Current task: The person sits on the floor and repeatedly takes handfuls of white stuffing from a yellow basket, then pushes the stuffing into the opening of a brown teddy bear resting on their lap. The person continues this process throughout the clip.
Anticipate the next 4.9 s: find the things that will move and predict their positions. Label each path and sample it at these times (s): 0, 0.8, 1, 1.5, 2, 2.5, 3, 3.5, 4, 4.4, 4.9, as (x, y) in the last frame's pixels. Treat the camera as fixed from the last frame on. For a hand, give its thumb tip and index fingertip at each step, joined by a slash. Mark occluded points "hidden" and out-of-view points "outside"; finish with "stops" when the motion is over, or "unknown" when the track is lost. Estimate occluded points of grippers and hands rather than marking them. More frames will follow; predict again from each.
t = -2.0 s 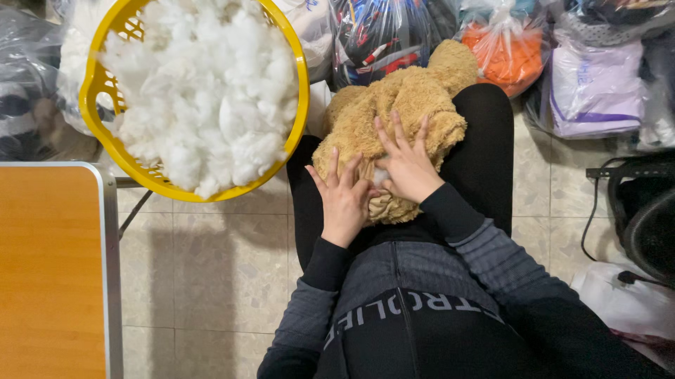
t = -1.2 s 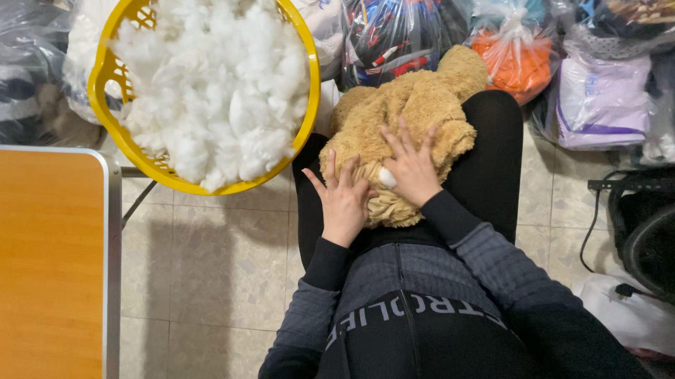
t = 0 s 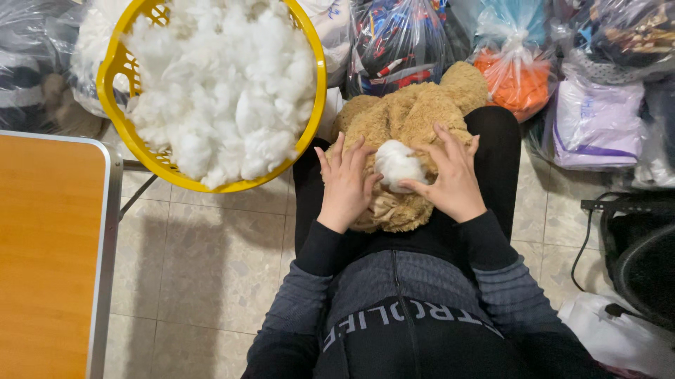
white stuffing clump: (392, 158) (392, 166) (395, 167) (380, 164) (345, 161) hidden hidden hidden hidden hidden hidden
white stuffing clump: (402, 171) (400, 179) (403, 180) (401, 183) (398, 182) (406, 178) (410, 179) (399, 175) (396, 177) (384, 178) (352, 167)
left hand: (378, 177)/(371, 150) (371, 170)/(381, 166) (376, 171)/(387, 167) (360, 164)/(364, 159) (326, 159)/(329, 153) (254, 114)/(250, 103) (246, 133)/(240, 127) (405, 204)/(400, 153) (376, 181)/(386, 162) (371, 175)/(369, 160) (342, 161)/(330, 150)
right hand: (400, 185)/(414, 149) (410, 185)/(417, 171) (396, 193)/(408, 164) (399, 186)/(410, 164) (392, 176)/(397, 170) (396, 201)/(403, 166) (406, 207)/(412, 162) (413, 186)/(416, 176) (406, 199)/(407, 163) (408, 197)/(405, 178) (393, 181)/(392, 178)

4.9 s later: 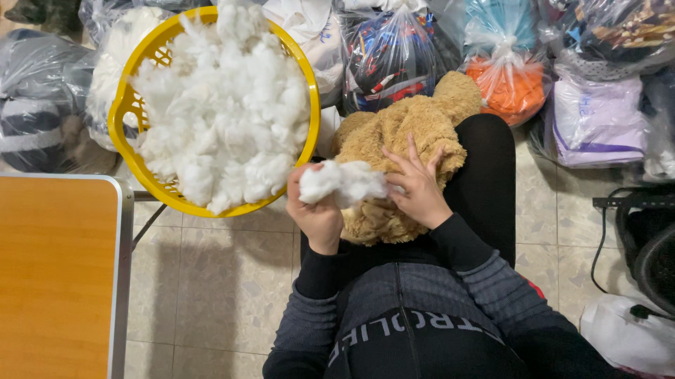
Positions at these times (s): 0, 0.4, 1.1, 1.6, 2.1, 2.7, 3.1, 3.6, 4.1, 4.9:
white stuffing clump: (342, 183) (326, 169) (138, 201) hidden hidden hidden hidden hidden hidden hidden
left hand: (331, 178)/(319, 168) (301, 169)/(278, 154) (136, 204)/(105, 224) (187, 166)/(163, 165) (172, 177)/(157, 168) (176, 170)/(149, 157) (299, 174)/(297, 163) (392, 198)/(378, 178) (385, 200)/(382, 199) (393, 190)/(392, 178)
right hand: (388, 191)/(386, 189) (380, 197)/(380, 170) (262, 211)/(239, 185) (234, 208)/(204, 179) (241, 190)/(226, 171) (313, 174)/(303, 150) (387, 164)/(388, 145) (404, 188)/(399, 174) (411, 186)/(403, 187) (422, 179)/(405, 164)

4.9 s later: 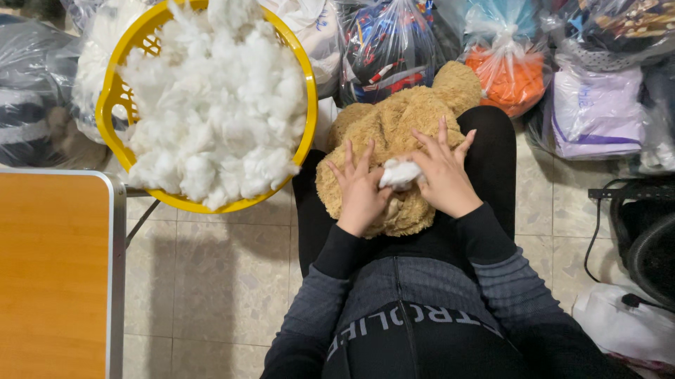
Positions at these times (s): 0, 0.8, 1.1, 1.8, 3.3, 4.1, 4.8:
white stuffing clump: (399, 174) (397, 172) (387, 183) (377, 189) (415, 159) (412, 154) (395, 165)
left hand: (391, 189)/(391, 177) (356, 200)/(339, 199) (370, 193)/(358, 185) (366, 190)/(351, 190) (371, 192)/(371, 184) (396, 181)/(388, 159) (361, 187)/(367, 168)
right hand: (421, 178)/(404, 163) (408, 174)/(401, 167) (393, 193)/(392, 181) (384, 184)/(389, 182) (420, 156)/(423, 136) (436, 170)/(434, 162) (427, 169)/(411, 163)

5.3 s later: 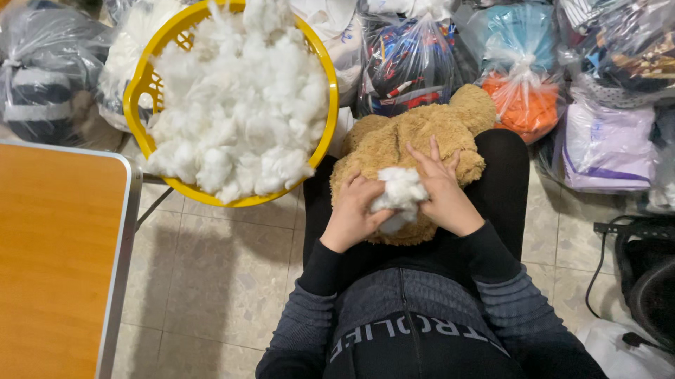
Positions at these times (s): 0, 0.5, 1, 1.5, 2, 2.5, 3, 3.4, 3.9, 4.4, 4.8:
white stuffing clump: (399, 196) (293, 130) hidden hidden hidden hidden hidden hidden hidden hidden hidden
left hand: (395, 212)/(392, 189) (304, 152)/(292, 142) (307, 156)/(294, 129) (286, 161)/(278, 112) (301, 164)/(290, 118) (301, 158)/(293, 133) (324, 171)/(321, 158) (397, 186)/(391, 167) (395, 195)/(380, 184) (378, 197)/(367, 199) (374, 197)/(365, 196)
right hand: (417, 199)/(401, 184) (323, 141)/(318, 108) (322, 136)/(323, 129) (319, 127)/(310, 90) (304, 142)/(304, 137) (314, 149)/(306, 132) (405, 155)/(405, 147) (405, 184)/(403, 179) (403, 197)/(404, 191) (386, 196)/(395, 193) (391, 195)/(399, 195)

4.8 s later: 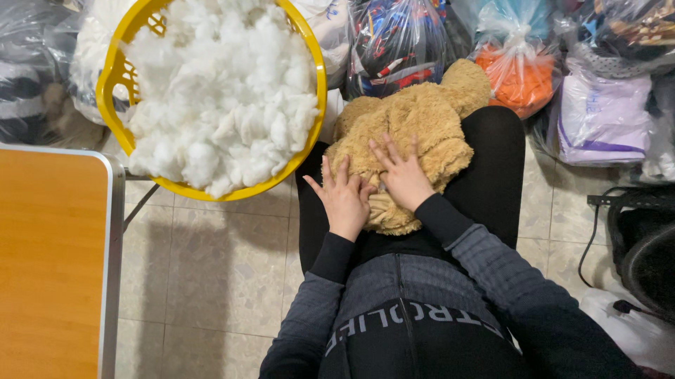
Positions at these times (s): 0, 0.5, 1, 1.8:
right hand: (387, 183)/(395, 183) (400, 175)/(399, 176) (412, 167)/(406, 170) (433, 157)/(421, 159)

